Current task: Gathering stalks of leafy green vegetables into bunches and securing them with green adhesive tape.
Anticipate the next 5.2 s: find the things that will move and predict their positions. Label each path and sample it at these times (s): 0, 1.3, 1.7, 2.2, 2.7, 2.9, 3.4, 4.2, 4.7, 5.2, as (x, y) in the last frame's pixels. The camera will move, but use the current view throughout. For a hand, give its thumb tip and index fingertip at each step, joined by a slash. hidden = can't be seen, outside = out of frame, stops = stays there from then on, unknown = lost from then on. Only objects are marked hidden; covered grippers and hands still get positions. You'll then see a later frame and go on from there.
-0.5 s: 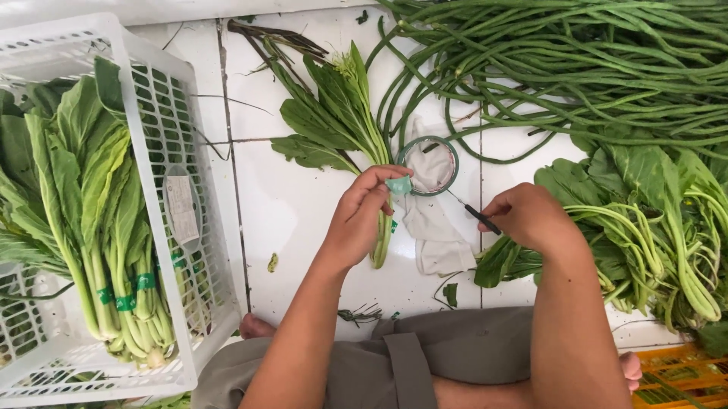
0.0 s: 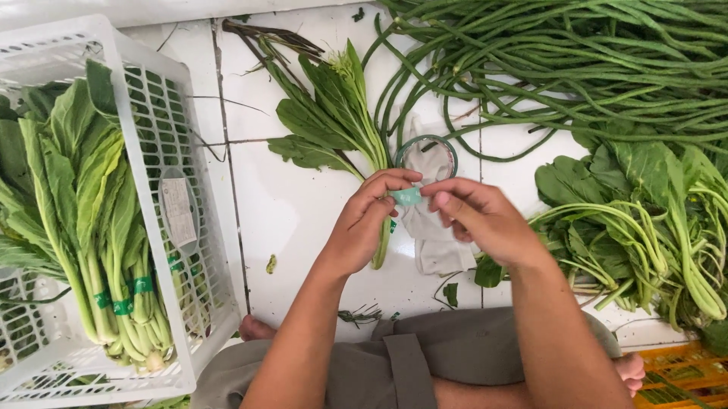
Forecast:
bunch of leafy green stalks: (347, 125) (346, 125) (406, 129) (410, 138) (365, 125) (331, 134) (336, 138) (317, 145) (326, 126) (323, 179)
piece of green adhesive tape: (407, 195) (468, 176) (479, 170) (456, 181) (442, 188) (422, 187) (419, 189) (403, 198) (422, 193) (423, 199)
left hand: (388, 200)/(416, 194) (378, 183)/(380, 182) (375, 189)/(360, 194) (397, 194)/(404, 198) (358, 174)/(392, 173) (361, 177)/(385, 183) (379, 181)/(399, 186) (366, 184)/(387, 180) (400, 194)/(397, 152) (405, 192)/(402, 183)
right hand: (443, 196)/(428, 195) (477, 184)/(482, 184) (488, 177)/(491, 179) (464, 189)/(468, 192) (446, 193)/(451, 196) (435, 197)/(438, 203) (435, 195)/(436, 203) (412, 208)/(416, 216) (433, 203)/(438, 206) (435, 208)/(437, 211)

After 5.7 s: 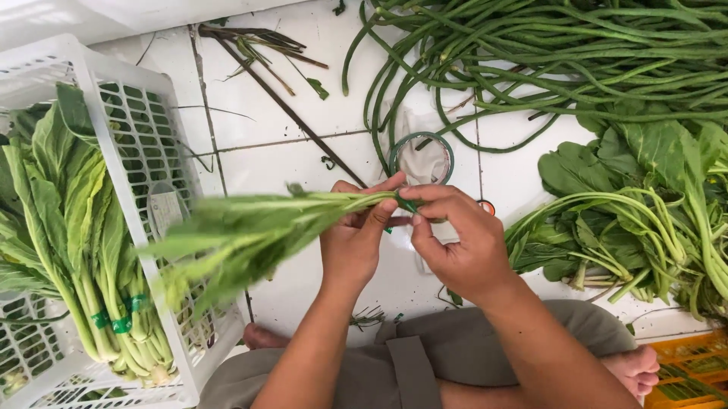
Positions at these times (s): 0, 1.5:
left hand: (391, 199)/(377, 199) (403, 210)/(397, 202)

